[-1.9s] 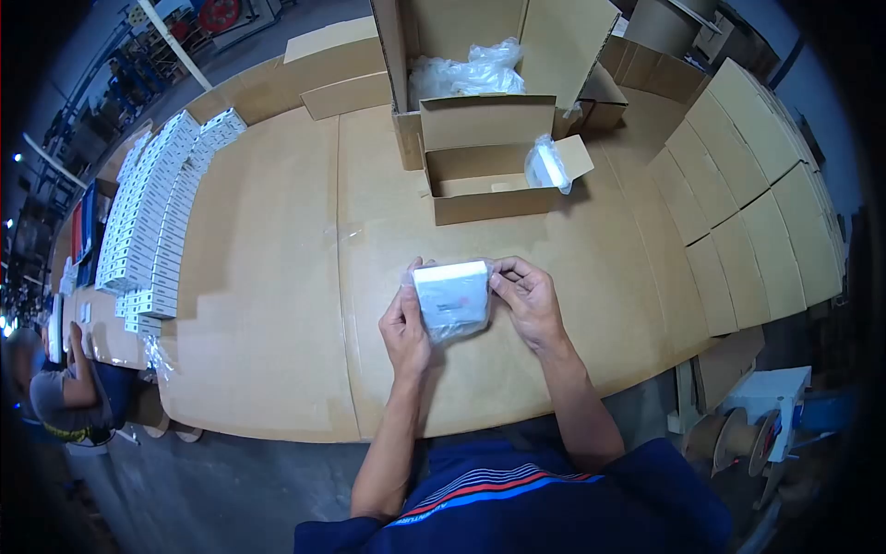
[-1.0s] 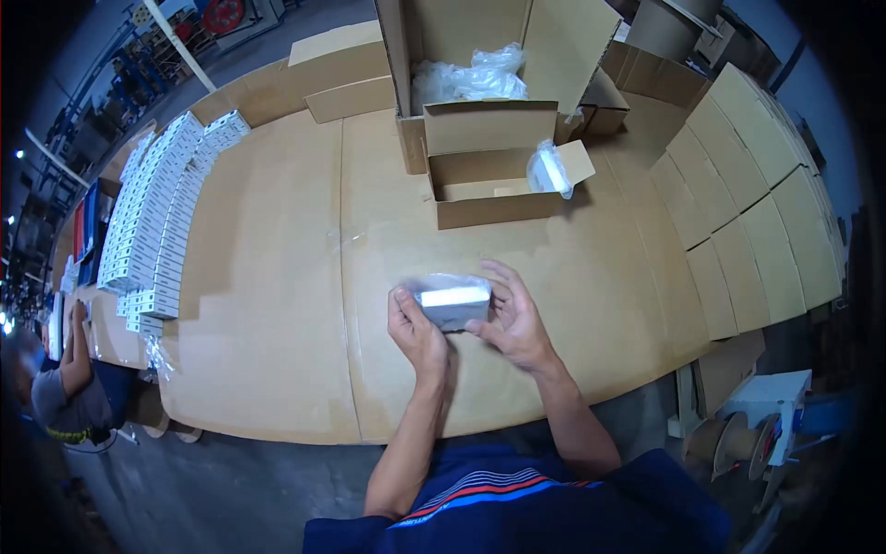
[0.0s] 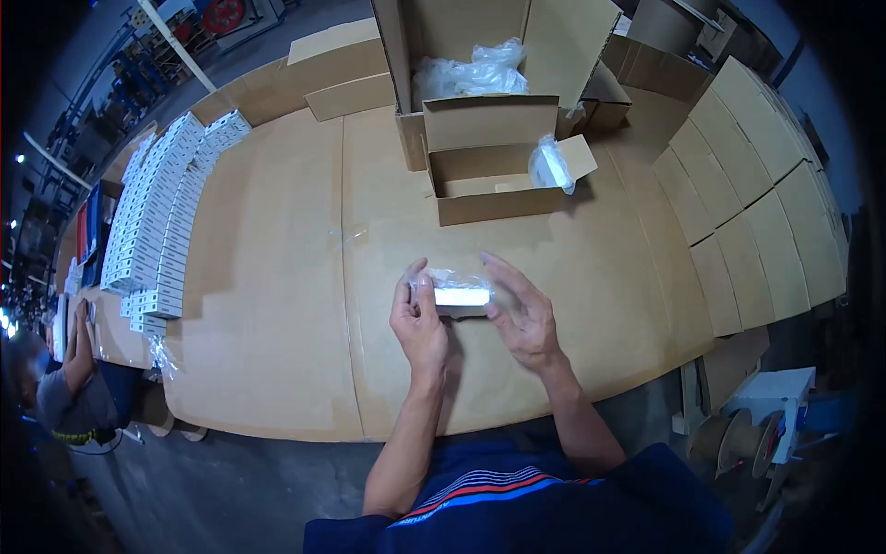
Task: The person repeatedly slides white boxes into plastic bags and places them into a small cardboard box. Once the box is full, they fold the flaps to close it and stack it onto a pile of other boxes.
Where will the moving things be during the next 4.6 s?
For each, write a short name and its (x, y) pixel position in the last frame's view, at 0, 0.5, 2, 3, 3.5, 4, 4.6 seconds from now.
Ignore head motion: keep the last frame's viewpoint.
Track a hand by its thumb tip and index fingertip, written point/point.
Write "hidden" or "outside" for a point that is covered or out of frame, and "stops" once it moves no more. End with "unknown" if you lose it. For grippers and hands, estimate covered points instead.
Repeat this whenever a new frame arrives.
white box in clear plastic bag: (460, 298) (463, 302) (543, 164) (541, 171) stops
small white box: hidden hidden hidden (217, 121) (217, 121) (215, 147) (270, 171)
left hand: (424, 278)/(426, 265) (420, 286)/(398, 263) (466, 246)/(449, 195) (239, 170)/(231, 161) (225, 147)/(221, 137) (214, 155)/(214, 146) (269, 214)/(269, 203)
right hand: (484, 302)/(486, 269) (485, 318)/(478, 291) (546, 176)/(552, 171) (280, 174)/(269, 149) (245, 129)/(234, 109) (249, 125)/(233, 110) (274, 179)/(269, 172)

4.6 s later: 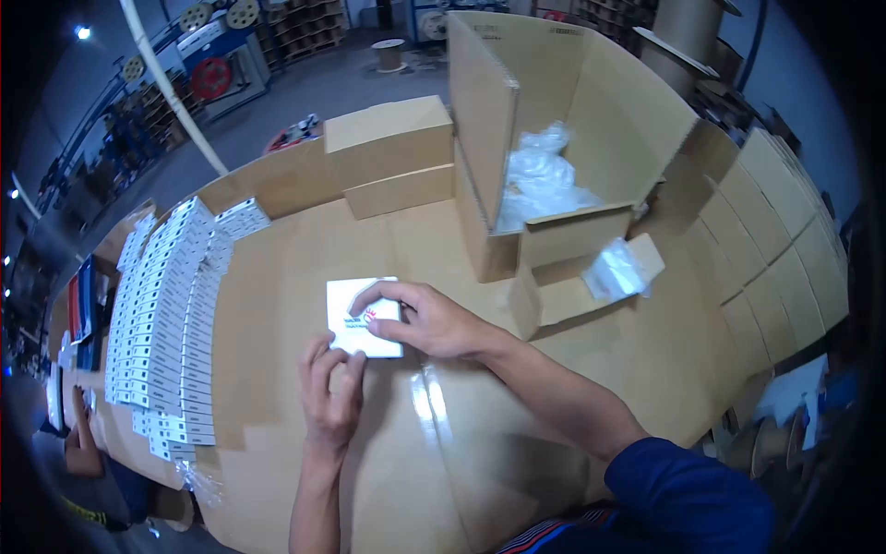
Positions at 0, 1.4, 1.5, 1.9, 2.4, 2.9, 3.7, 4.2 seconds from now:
small white box: (364, 317) (649, 135) (648, 134) (629, 111) (633, 108) (665, 292) (647, 411) (651, 402)
clear plastic bag: hidden hidden (567, 141) (571, 100) (593, 91) (619, 303) (616, 439) (596, 429)
left hand: (353, 361)/(361, 353) (565, 159)/(555, 154) (569, 136)/(551, 134) (557, 93)/(548, 105) (566, 81)/(520, 82) (590, 293)/(582, 317) (616, 429)/(617, 431) (593, 454)/(545, 421)
right hand: (368, 326)/(353, 313) (649, 150)/(636, 138) (644, 150)/(633, 135) (597, 122)/(611, 104) (617, 99)/(614, 116) (653, 310)/(637, 318) (621, 435)/(623, 428) (628, 425)/(627, 426)

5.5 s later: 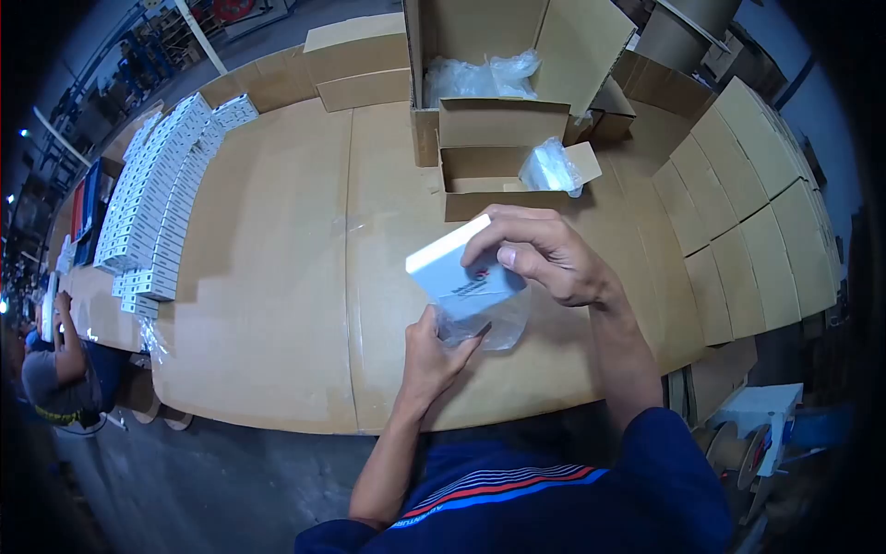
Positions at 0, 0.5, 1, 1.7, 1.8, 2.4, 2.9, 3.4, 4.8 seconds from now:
small white box: (465, 270) (469, 275) (470, 284) (465, 293) (464, 296) (470, 300) (464, 306) (476, 300) (539, 171)
clear plastic bag: (483, 317) (469, 307) (471, 304) (459, 287) (458, 290) (466, 293) (458, 297) (473, 306) (535, 170)
left hand: (483, 328)/(461, 299) (470, 314)/(461, 291) (429, 292)/(449, 282) (409, 277)/(430, 254) (413, 277)/(436, 257) (447, 285)/(459, 286) (428, 274)/(417, 246) (470, 308)/(469, 289) (458, 242)/(452, 191)
right hand: (509, 266)/(477, 262) (514, 249)/(475, 251) (510, 276)/(509, 267) (494, 300)/(498, 278) (486, 300)/(496, 280) (491, 283)/(496, 273) (477, 322)/(472, 293) (507, 306)/(500, 285) (541, 184)/(547, 179)

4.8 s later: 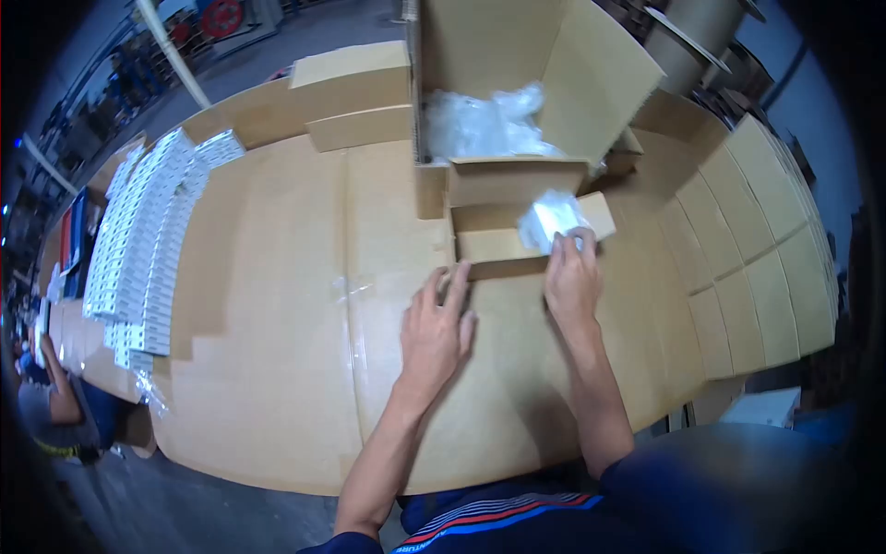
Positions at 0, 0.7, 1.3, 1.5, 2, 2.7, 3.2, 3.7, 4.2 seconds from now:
small white box: (219, 144) (219, 144) (220, 141) (222, 147) (222, 169) (415, 170) (577, 110) (587, 97) (560, 267)
clear plastic bag: hidden hidden hidden hidden hidden hidden hidden (568, 103) (512, 273)
left hand: (469, 314)/(464, 263) (228, 222)/(225, 210) (219, 158)/(213, 132) (216, 155)/(215, 143) (212, 185)/(206, 174) (357, 203)/(352, 184) (497, 118)/(509, 114) (542, 86)/(530, 72) (494, 293)/(476, 279)
right hand: (555, 246)/(560, 238) (293, 215)/(279, 188) unknown

